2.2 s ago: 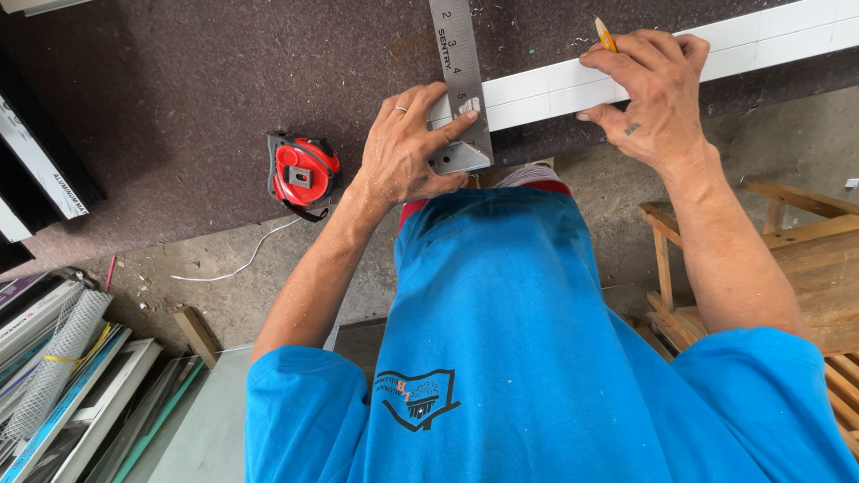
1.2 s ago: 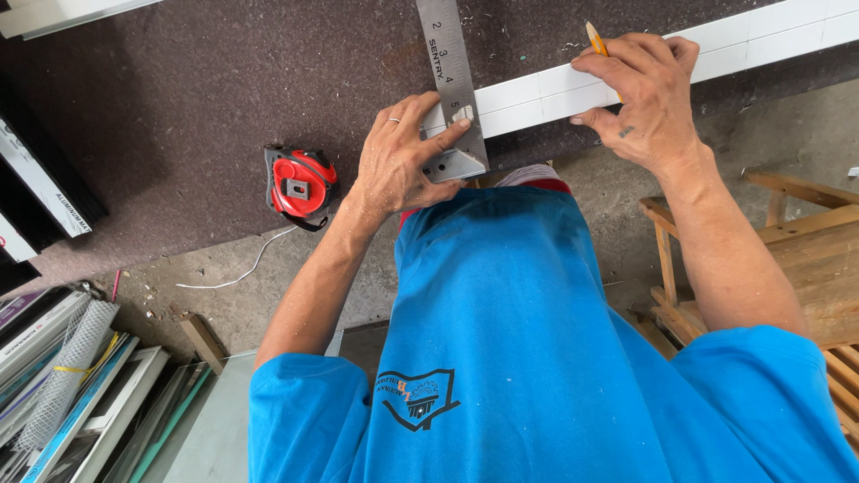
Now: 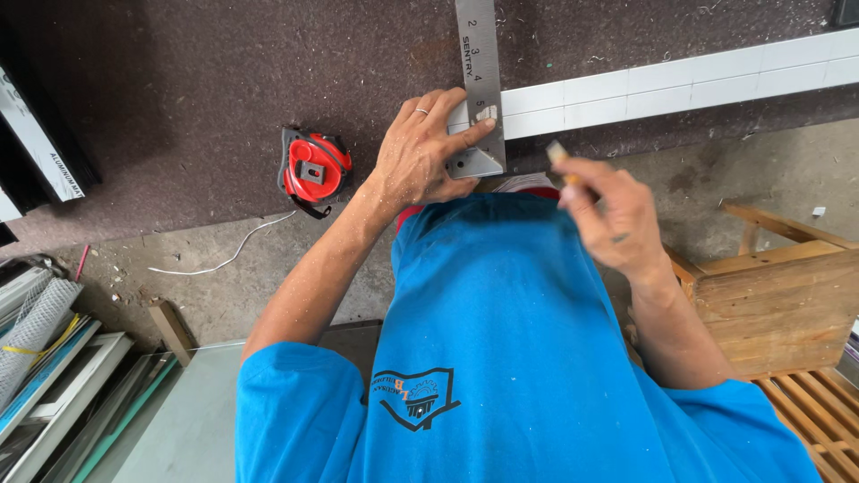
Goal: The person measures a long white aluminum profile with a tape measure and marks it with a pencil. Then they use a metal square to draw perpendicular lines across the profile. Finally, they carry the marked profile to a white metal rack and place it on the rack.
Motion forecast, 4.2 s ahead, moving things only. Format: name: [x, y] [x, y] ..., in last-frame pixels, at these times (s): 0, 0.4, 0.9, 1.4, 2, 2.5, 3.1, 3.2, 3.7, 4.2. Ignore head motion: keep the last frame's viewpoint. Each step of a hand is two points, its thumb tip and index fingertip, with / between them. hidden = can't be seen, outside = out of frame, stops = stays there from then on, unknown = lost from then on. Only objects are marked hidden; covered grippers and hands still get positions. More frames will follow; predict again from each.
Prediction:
metal try square: [482, 89] [461, 94] [274, 54] [269, 42] [270, 62] stops
yellow pencil: [568, 174] [618, 178] [535, 210] [562, 183] [679, 165] [789, 157] outside outside outside outside
left hand: [467, 183]/[491, 123] [451, 190]/[455, 150] [339, 113]/[310, 91] [388, 125]/[372, 100] [545, 178]/[552, 157] [620, 171]/[631, 146] [602, 156]/[584, 126] stops
right hand: [570, 189]/[559, 166] [608, 183]/[610, 172] [517, 198]/[521, 156] [548, 178]/[577, 124] [664, 160]/[715, 105] [767, 147]/[837, 92] [842, 130]/outside outside outside outside

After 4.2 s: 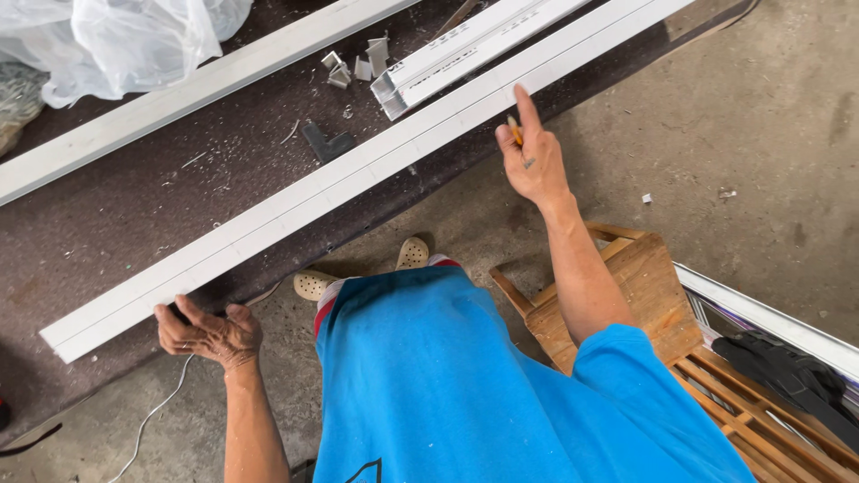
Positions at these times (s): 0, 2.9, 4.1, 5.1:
yellow pencil: [517, 134] [583, 231] hidden hidden
red and black tape measure: [3, 413] hidden hidden outside
left hand: [231, 305]/[179, 294] [97, 311]/outside outside outside
right hand: [498, 122]/[523, 82] [570, 216]/[568, 220] outside outside

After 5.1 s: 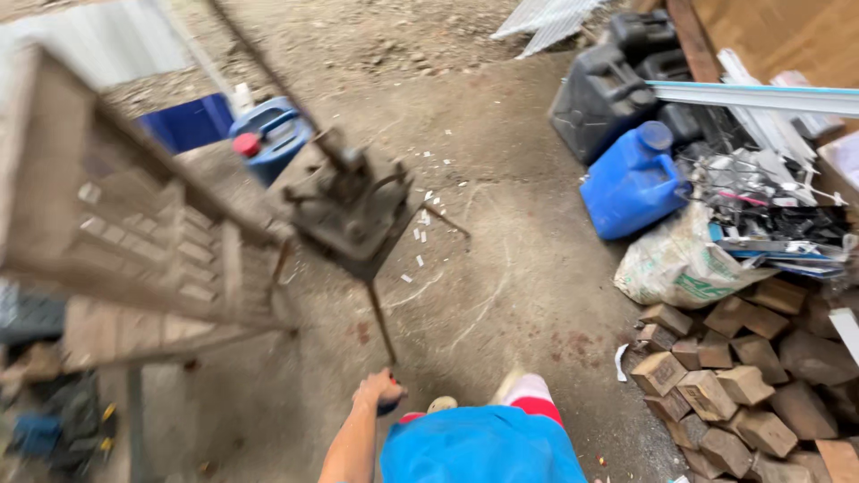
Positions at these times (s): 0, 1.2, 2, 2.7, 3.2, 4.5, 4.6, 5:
yellow pencil: hidden [544, 11] outside outside outside hidden hidden hidden
red and black tape measure: [388, 397] [413, 26] outside outside outside outside stops
left hand: [405, 397]/[389, 378] [429, 17]/[423, 25] outside outside outside outside stops
right hand: [560, 408]/[562, 417] [538, 5]/[540, 12] outside outside outside outside outside outside

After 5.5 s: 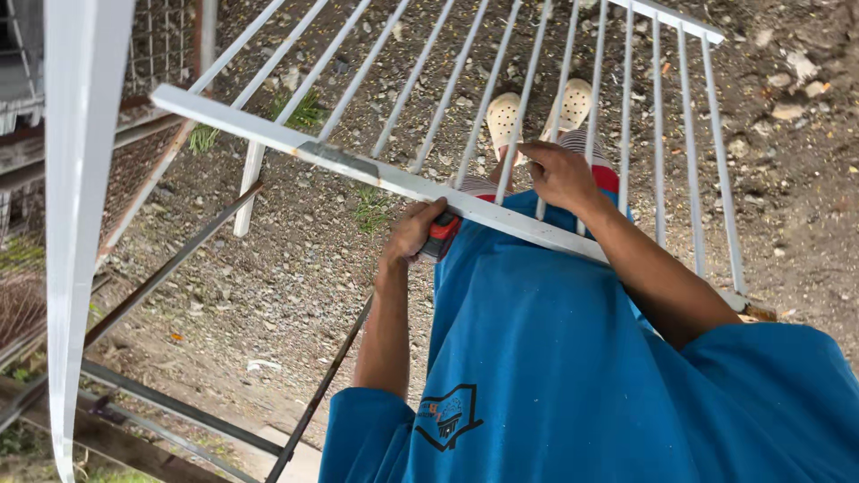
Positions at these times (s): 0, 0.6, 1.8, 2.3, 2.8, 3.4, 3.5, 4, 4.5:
red and black tape measure: [439, 235] [447, 231] [456, 233] [450, 226] [453, 221] [411, 257] [432, 216] [443, 90] [412, 110]
white barred metal rack panel with rusty corner: [490, 114] [505, 105] [490, 70] [489, 74] [512, 74] [505, 56] stops
white barred metal rack panel: outside outside outside outside outside outside outside [508, 6] [502, 32]
left hand: [444, 198]/[455, 215] [447, 199]/[457, 211] [455, 202]/[460, 199] [450, 188]/[458, 199] [455, 185]/[459, 201] [390, 220]/[419, 198] [409, 180]/[436, 160] [429, 32]/[456, 42] [398, 55]/[433, 80]
right hand: [533, 169]/[517, 151] [417, 134]/[403, 108] [223, 82]/[227, 64] [362, 38]/[357, 24] outside outside outside [618, 126]/[614, 80] [569, 166]/[564, 127]

